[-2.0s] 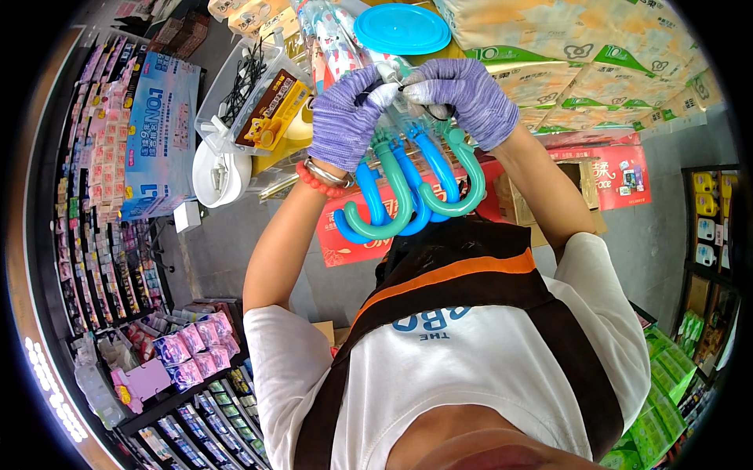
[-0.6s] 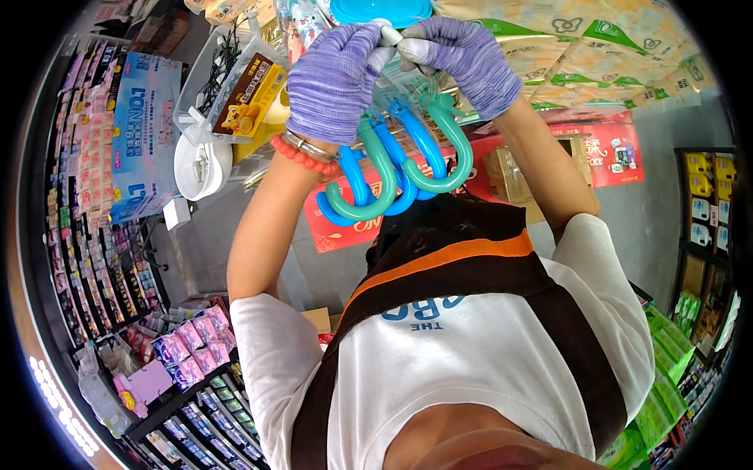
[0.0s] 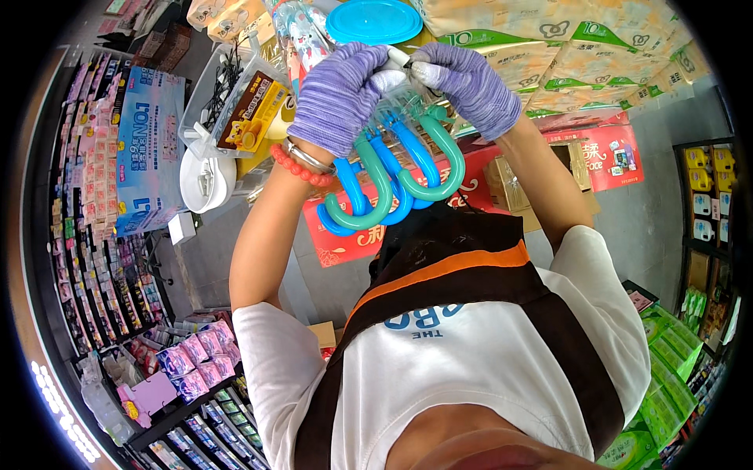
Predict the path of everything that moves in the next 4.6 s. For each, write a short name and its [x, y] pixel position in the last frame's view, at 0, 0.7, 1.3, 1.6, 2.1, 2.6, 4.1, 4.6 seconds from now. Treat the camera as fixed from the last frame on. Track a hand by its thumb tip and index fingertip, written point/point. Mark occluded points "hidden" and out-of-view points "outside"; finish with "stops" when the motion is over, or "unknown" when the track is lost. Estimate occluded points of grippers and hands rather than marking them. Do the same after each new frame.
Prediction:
green-handled child's umbrella: [412, 99] [412, 99] [401, 89] [405, 80] [436, 59] [426, 60] [403, 61] hidden
green-handled child's umbrella: [313, 49] [313, 49] [313, 49] [322, 98] [323, 97] [297, 99] [231, 146] [231, 146]
left hand: [394, 76]/[389, 56] [391, 69]/[391, 47] [351, 104]/[352, 79] [406, 216]/[397, 178] [384, 213]/[380, 187] [407, 220]/[402, 199] [208, 127]/[209, 114] [189, 107]/[199, 99]
right hand: [417, 72]/[408, 70] [432, 77]/[421, 68] [467, 98]/[447, 101] [455, 131]/[443, 100] [505, 96]/[481, 92] [507, 108]/[486, 92] [467, 55]/[479, 39] [269, 82]/[272, 70]

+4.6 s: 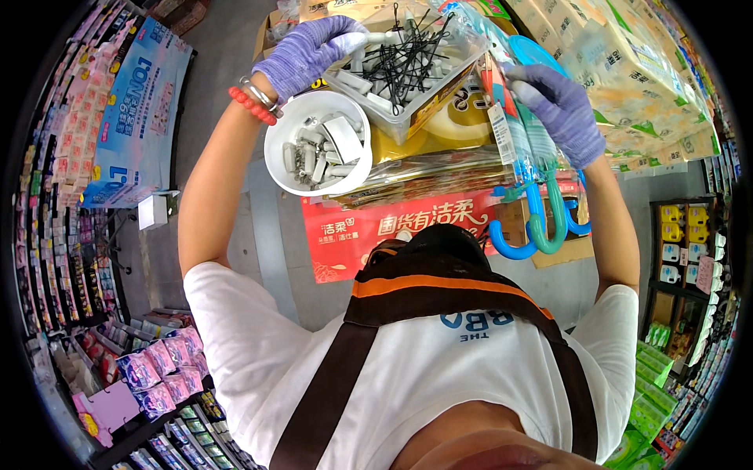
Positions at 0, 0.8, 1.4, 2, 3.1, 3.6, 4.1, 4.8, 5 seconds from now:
handful of grey security tags: hidden hidden hidden hidden hidden [379, 95] [430, 17] [486, 23] [484, 22]
left hand: [356, 41]/[362, 40] [360, 12]/[370, 11] [350, 18]/[358, 15] [343, 48]/[345, 37] [366, 70]/[369, 51] [359, 73]/[362, 57] [362, 75]/[364, 62] [376, 119]/[387, 109] [375, 95]/[388, 85]
right hand: [521, 87]/[512, 75] [407, 49]/[410, 40] [409, 46]/[409, 29] [393, 101]/[397, 91] [409, 87]/[392, 67] [402, 114]/[391, 101] [442, 4]/[442, 1] [484, 5]/outside [484, 5]/outside

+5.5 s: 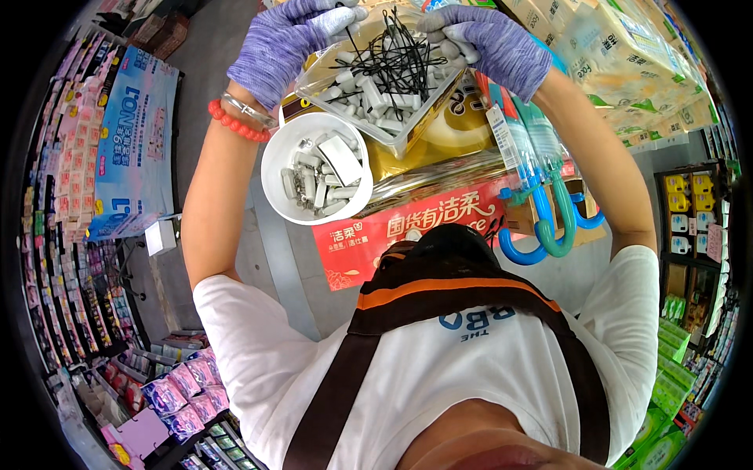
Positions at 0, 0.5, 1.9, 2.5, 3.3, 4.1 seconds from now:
clear plastic box of security tags: [382, 82] [382, 82] [382, 82] [382, 82] [399, 81] [408, 84]
black wire lanyard: hidden hidden [354, 109] [376, 57] [414, 27] [528, 68]
handful of grey security tags: [449, 45] hidden hidden hidden [446, 29] [566, 63]
left hand: [349, 17]/[351, 4] [368, 23]/[371, 6] [342, 49]/[342, 29] [363, 71]/[367, 51] [362, 35]/[365, 22] [383, 48]/[377, 4]
right hand: [443, 25]/[425, 22] [366, 50]/[376, 41] [364, 76]/[364, 59] [370, 8]/[366, 2] [429, 3]/[430, 10] [569, 27]/[555, 35]

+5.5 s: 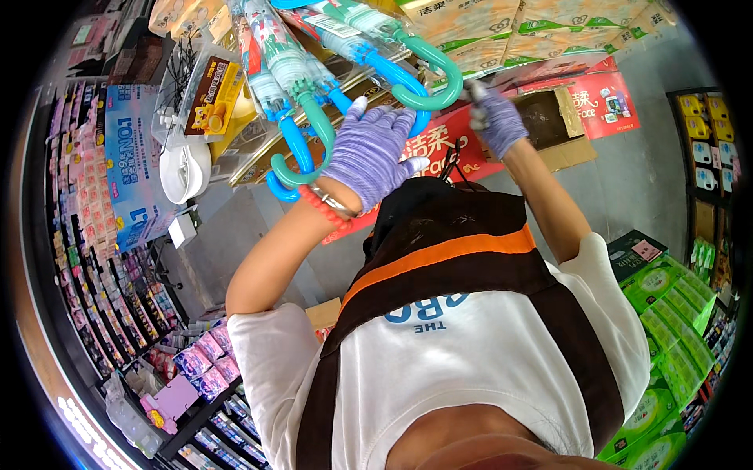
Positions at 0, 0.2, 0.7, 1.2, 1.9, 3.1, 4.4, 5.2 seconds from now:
black wire lanyard: hidden hidden hidden hidden [319, 88] [316, 118] [331, 90] [322, 70]
handful of grey security tags: [478, 115] [469, 120] [445, 134] [420, 149] [370, 76] hidden hidden hidden
left hand: [417, 151]/[408, 110] [423, 134]/[417, 101] [398, 121]/[382, 99] [386, 116]/[374, 101] [297, 104]/[302, 89] [309, 140]/[296, 120] [318, 101]/[293, 90] [319, 96]/[310, 86]
right hand: [475, 85]/[465, 82] [428, 83]/[416, 85] [401, 104]/[396, 106] [408, 119]/[409, 124] [363, 49]/[351, 57] [348, 111]/[340, 100] [330, 66]/[313, 52] [333, 63]/[306, 54]

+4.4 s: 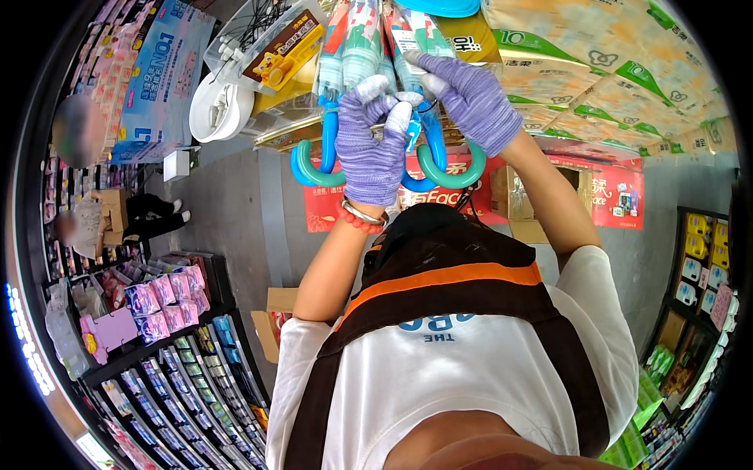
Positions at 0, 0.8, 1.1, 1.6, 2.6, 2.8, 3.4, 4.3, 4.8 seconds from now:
black wire lanyard: [418, 103] [417, 80] [417, 98] [413, 95] [408, 122] [410, 118] [411, 113] [414, 121] [409, 116]
handful of grey security tags: hidden hidden hidden hidden [450, 78] [452, 69] [409, 64] [410, 75] [407, 79]
left hand: [403, 109]/[384, 86] [404, 104]/[397, 89] [404, 104]/[397, 88] [403, 106]/[395, 87] [397, 105]/[397, 94] [395, 103]/[395, 92] [393, 101]/[397, 97] [400, 103]/[399, 101] [394, 96]/[393, 93]
right hand: [426, 81]/[414, 59] [431, 79]/[410, 58] [428, 89]/[404, 70] [426, 94]/[406, 79] [463, 64]/[450, 34] [469, 58]/[459, 43] [428, 65]/[426, 57] [427, 78]/[417, 68] [416, 87]/[412, 81]

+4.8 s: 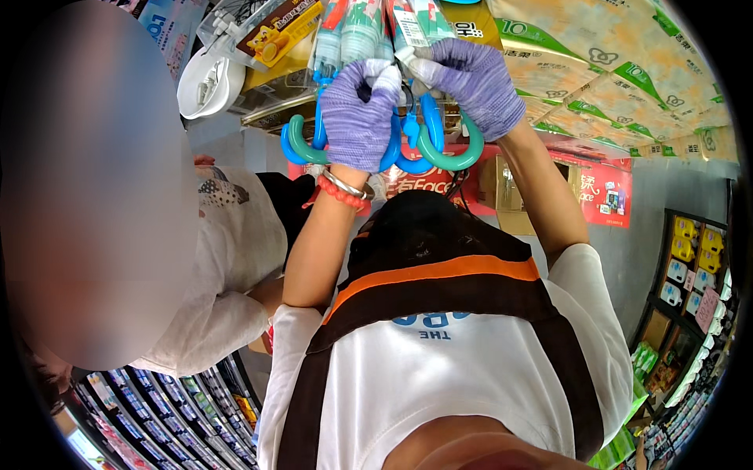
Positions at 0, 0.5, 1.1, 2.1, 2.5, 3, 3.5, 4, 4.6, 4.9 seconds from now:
handful of grey security tags: [407, 56] hidden hidden hidden hidden hidden hidden hidden outside outside
left hand: [394, 73]/[392, 70] [300, 65]/[303, 46] outside [221, 20]/[217, 10] [218, 29]/[208, 9] [221, 31]/[232, 7] [220, 32]/[221, 18] [184, 21]/[186, 14] [184, 78]/[184, 72] [199, 33]/[200, 26]
right hand: [417, 65]/[412, 60] [515, 14]/[519, 3] [409, 26]/[399, 16] [408, 20]/[400, 11] [414, 31]/[405, 21] [418, 43]/[409, 33] [410, 38]/[400, 29] [346, 2]/outside outside outside

